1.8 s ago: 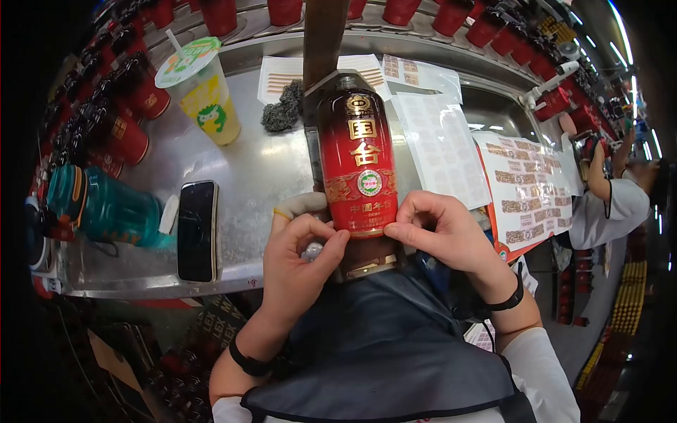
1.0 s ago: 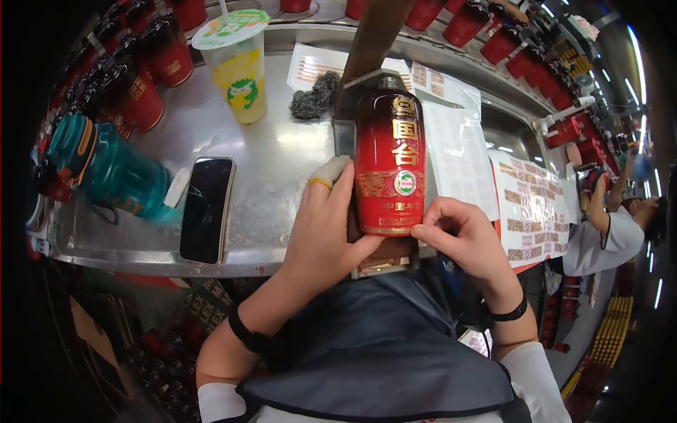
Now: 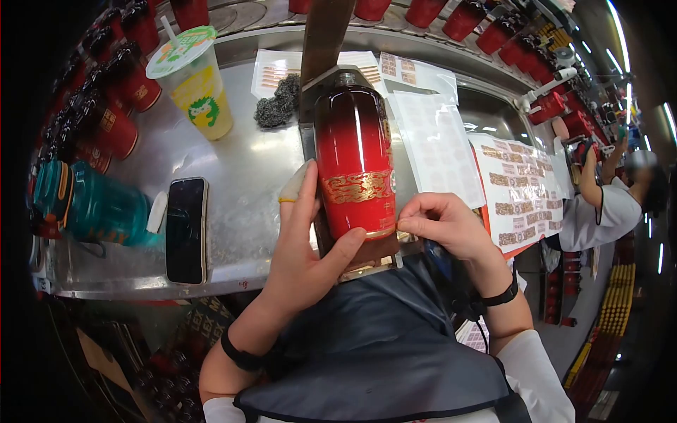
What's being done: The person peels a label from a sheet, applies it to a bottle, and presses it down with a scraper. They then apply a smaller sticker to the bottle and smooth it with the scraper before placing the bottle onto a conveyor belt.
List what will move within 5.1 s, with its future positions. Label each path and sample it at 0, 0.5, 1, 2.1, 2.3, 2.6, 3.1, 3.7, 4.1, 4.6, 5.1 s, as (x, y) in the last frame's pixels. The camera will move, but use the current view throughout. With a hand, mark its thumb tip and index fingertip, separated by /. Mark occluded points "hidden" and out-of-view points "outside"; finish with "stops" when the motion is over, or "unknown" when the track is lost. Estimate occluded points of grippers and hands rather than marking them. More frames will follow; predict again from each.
thin gold sticker strip: (381, 233) (409, 251) (373, 235) (376, 234) (376, 234) (375, 234) (372, 234) stops
left hand: (360, 234)/(313, 168) (392, 268)/(393, 252) (347, 244)/(341, 237) (354, 241)/(341, 238) (354, 240)/(341, 239) (354, 240)/(341, 239) (345, 240)/(333, 240) (346, 240)/(334, 236) (330, 237)/(322, 232) (332, 239)/(315, 210) (332, 233)/(314, 200)
right hand: (400, 224)/(399, 227) (425, 252)/(421, 245) (394, 235)/(401, 236) unknown

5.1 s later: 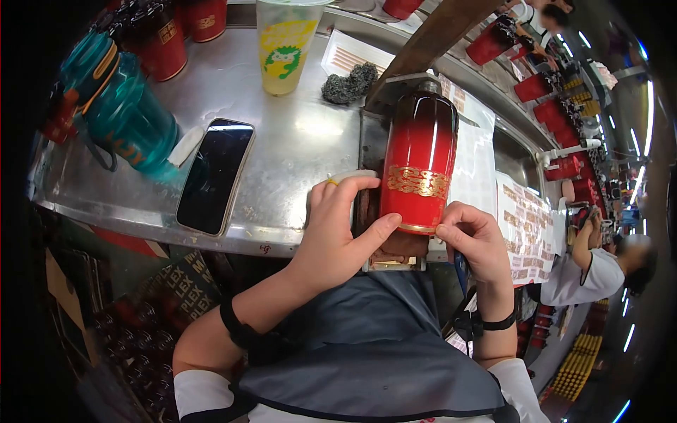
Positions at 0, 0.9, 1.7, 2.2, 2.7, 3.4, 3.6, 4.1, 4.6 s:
thin gold sticker strip: (418, 228) (423, 231) (418, 232) (427, 231) (429, 230) (422, 231) (421, 231) (412, 232) (431, 233)
left hand: (385, 220)/(375, 184) (408, 240)/(384, 157) (396, 225)/(380, 164) (415, 229)/(381, 156) (413, 225)/(382, 158) (405, 219)/(383, 158) (405, 220)/(382, 160) (419, 269)/(422, 245) (400, 262)/(414, 248)

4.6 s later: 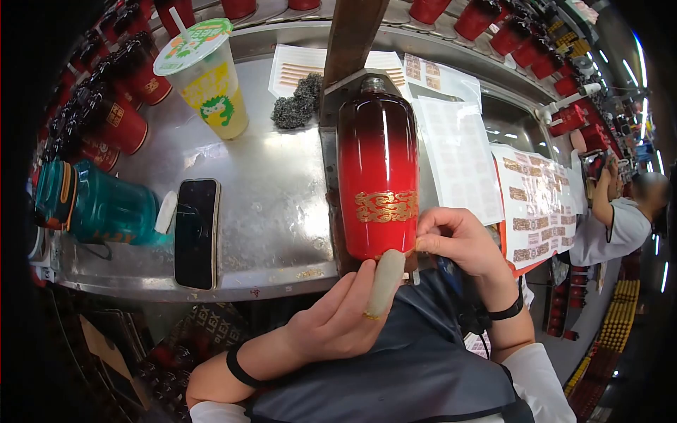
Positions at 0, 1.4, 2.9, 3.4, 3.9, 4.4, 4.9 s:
thin gold sticker strip: (409, 252) (388, 255) (410, 251) (400, 255) (395, 255) stops
left hand: (375, 293)/(388, 275) (393, 250)/(352, 174) (373, 288)/(394, 275) (392, 248)/(398, 197) (381, 257)/(358, 193) (377, 255)/(345, 192) (374, 254)/(342, 193)
right hand: (413, 241)/(418, 244) (413, 240)/(417, 243) (415, 240)/(418, 245) (422, 248)/(425, 252) stops

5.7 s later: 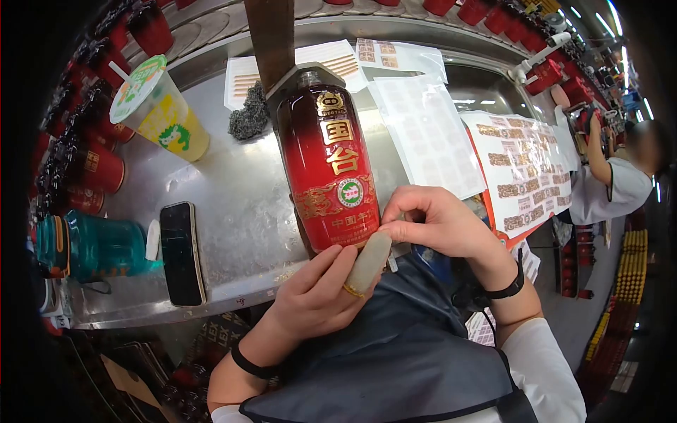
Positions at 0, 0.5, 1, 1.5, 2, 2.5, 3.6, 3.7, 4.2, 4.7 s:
left hand: (363, 277)/(372, 264) (364, 259)/(374, 228) (349, 248)/(315, 188) (344, 248)/(301, 191) (337, 272)/(323, 241) (340, 282)/(353, 268) (358, 240)/(358, 200) (350, 239)/(344, 194) (342, 245)/(301, 194) (340, 248)/(297, 195)
right hand: (381, 233)/(387, 231) (381, 235)/(397, 235) (406, 247)/(415, 241) (396, 235)/(405, 234) (383, 234)/(393, 231) (380, 233)/(386, 233) (382, 236)/(388, 238) (389, 237)/(395, 237) (386, 237)/(393, 236) (380, 236)/(390, 237)

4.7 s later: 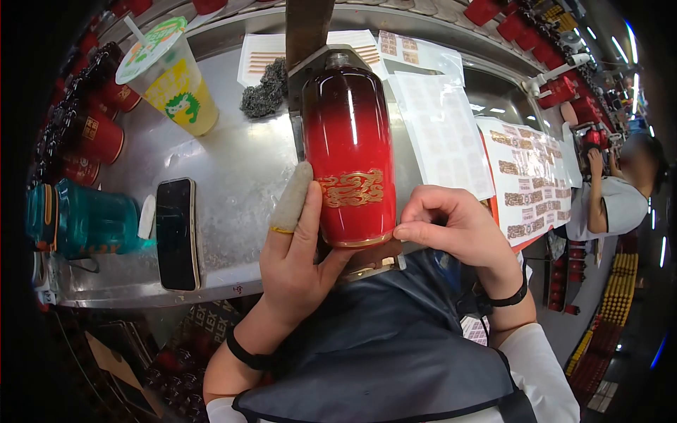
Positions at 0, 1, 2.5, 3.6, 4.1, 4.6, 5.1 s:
left hand: (354, 241)/(318, 181) (358, 275)/(372, 261) (357, 241)/(333, 180) (356, 273)/(370, 260) (348, 279)/(359, 262) (353, 265)/(357, 233) (356, 240)/(339, 189)
right hand: (398, 232)/(407, 234) (394, 233)/(402, 231) (412, 236)/(419, 235) (397, 233)/(407, 232) (395, 233)/(404, 232) (394, 236)/(404, 234) (412, 240)/(416, 237)

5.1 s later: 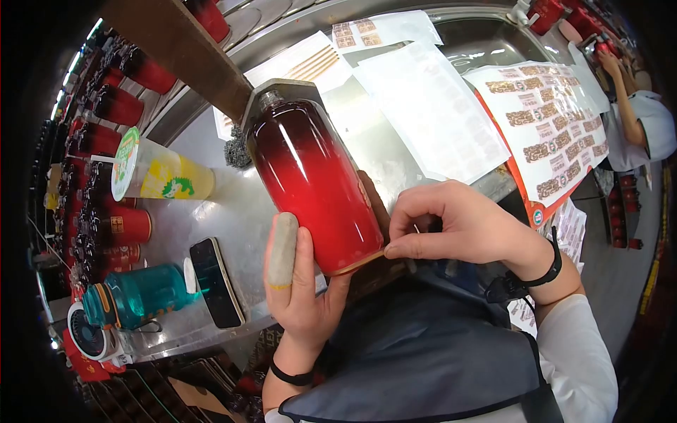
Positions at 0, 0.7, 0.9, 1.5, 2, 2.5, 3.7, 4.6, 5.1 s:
thin gold sticker strip: (358, 263) (353, 264) (355, 264) (353, 263) (354, 262) (357, 261) (360, 254) (371, 249) (363, 255)
dark blue plastic scraper: (435, 272) (435, 272) (435, 272) (435, 272) (435, 272) (444, 236) (427, 256) (426, 248) (479, 197)
left hand: (349, 261)/(305, 227) (340, 262)/(292, 230) (340, 262)/(291, 230) (337, 261)/(291, 229) (331, 261)/(289, 231) (344, 279)/(301, 251) (360, 280)/(362, 261) (362, 291)/(373, 274) (349, 301)/(354, 282)
right hand: (393, 254)/(403, 247) (383, 253)/(396, 246) (388, 259)/(400, 251) (385, 250)/(396, 243) (388, 244)/(399, 239) (406, 199)/(401, 217) (422, 256)/(413, 227) (422, 250)/(416, 221) (438, 146)/(426, 173)

